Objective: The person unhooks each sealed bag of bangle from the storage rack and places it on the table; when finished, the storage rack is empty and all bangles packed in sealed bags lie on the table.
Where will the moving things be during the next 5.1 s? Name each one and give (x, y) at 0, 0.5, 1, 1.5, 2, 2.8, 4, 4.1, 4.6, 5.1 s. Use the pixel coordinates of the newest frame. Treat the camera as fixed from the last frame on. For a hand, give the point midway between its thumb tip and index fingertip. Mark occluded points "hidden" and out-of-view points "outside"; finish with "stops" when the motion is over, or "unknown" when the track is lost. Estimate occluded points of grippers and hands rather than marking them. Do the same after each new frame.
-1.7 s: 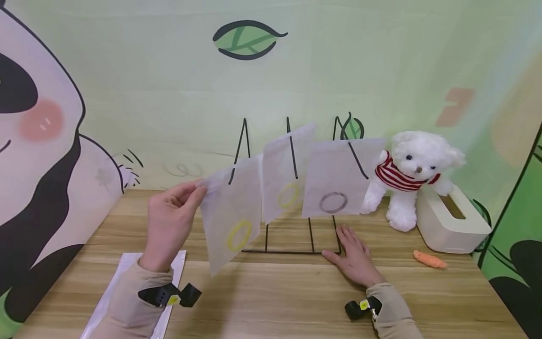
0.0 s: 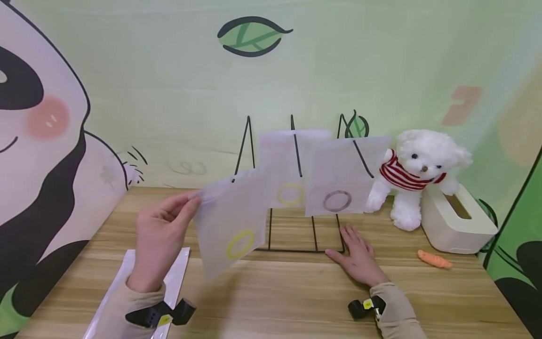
sealed bag with yellow bangle: hidden (233, 230) (236, 269) (236, 270) (227, 282) (219, 287) (230, 291) stops
left hand: (204, 195) (199, 205) (206, 225) (212, 220) (213, 228) (205, 239) (213, 207) (220, 201) (244, 181) (263, 170)

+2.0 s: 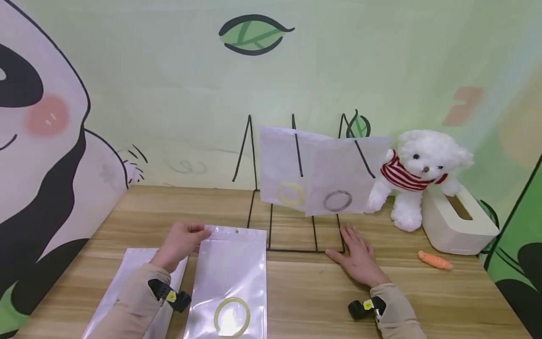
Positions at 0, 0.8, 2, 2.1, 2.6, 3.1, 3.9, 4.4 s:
left hand: (214, 227) (205, 238) (213, 206) (220, 200) (244, 180) (263, 169) (266, 162) (264, 165)

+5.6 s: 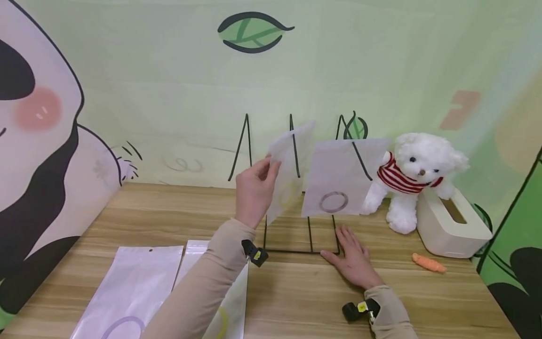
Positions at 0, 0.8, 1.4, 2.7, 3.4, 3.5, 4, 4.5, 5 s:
sealed bag with pale yellow bangle: (288, 176) (289, 182) (286, 190) (287, 203) (287, 209) (288, 209) (288, 213) (289, 220) (289, 224)
left hand: (275, 161) (273, 163) (271, 167) (273, 175) (273, 182) (273, 183) (271, 186) (272, 191) (272, 196)

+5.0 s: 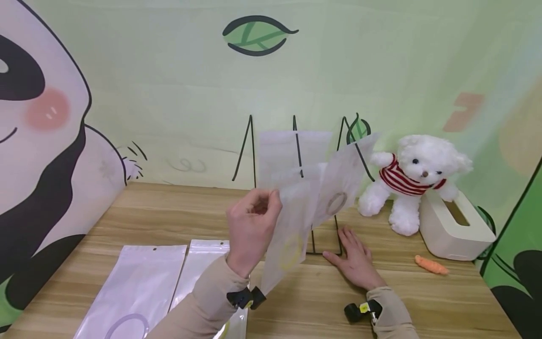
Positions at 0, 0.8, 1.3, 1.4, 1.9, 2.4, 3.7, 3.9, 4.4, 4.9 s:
sealed bag with pale yellow bangle: (292, 224) (294, 232) (296, 268) (293, 269) (290, 284) (290, 291) (284, 299) stops
left hand: (275, 196) (275, 204) (269, 222) (266, 224) (265, 235) (257, 245) (262, 273) (261, 274) (263, 259) (263, 215)

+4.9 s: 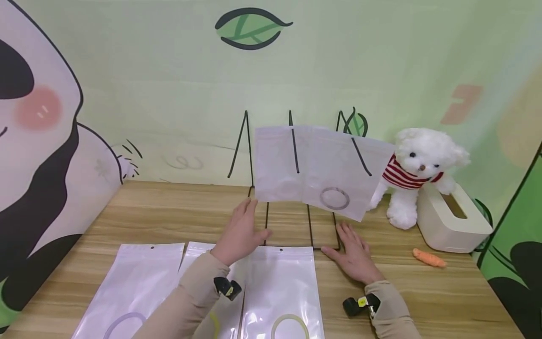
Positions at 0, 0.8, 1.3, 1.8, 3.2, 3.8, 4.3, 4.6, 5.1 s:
sealed bag with dark brown bangle: (344, 173) (344, 173) (344, 173) (344, 173) (344, 173) (345, 173) (344, 175) (345, 175) (350, 182)
left hand: (260, 211) (248, 223) stops
right hand: (323, 229) (324, 229) (323, 228) (323, 229) (383, 165) (376, 158) (371, 156) (371, 156) (378, 154)

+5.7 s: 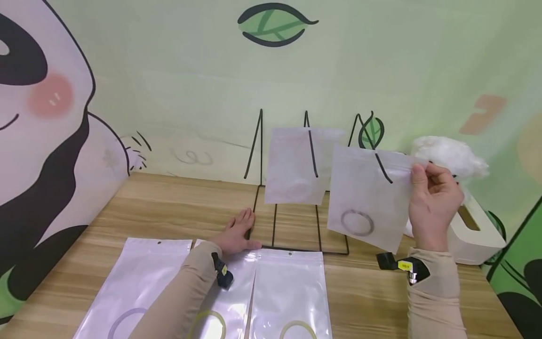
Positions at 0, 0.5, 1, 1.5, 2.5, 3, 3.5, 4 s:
sealed bag with dark brown bangle: (370, 197) (377, 206) (380, 209) (383, 217) (389, 226) (388, 236) (383, 247) (387, 246)
right hand: (403, 164) (409, 168) (411, 173) (416, 179) (424, 185) (419, 196) (411, 206) (412, 208)

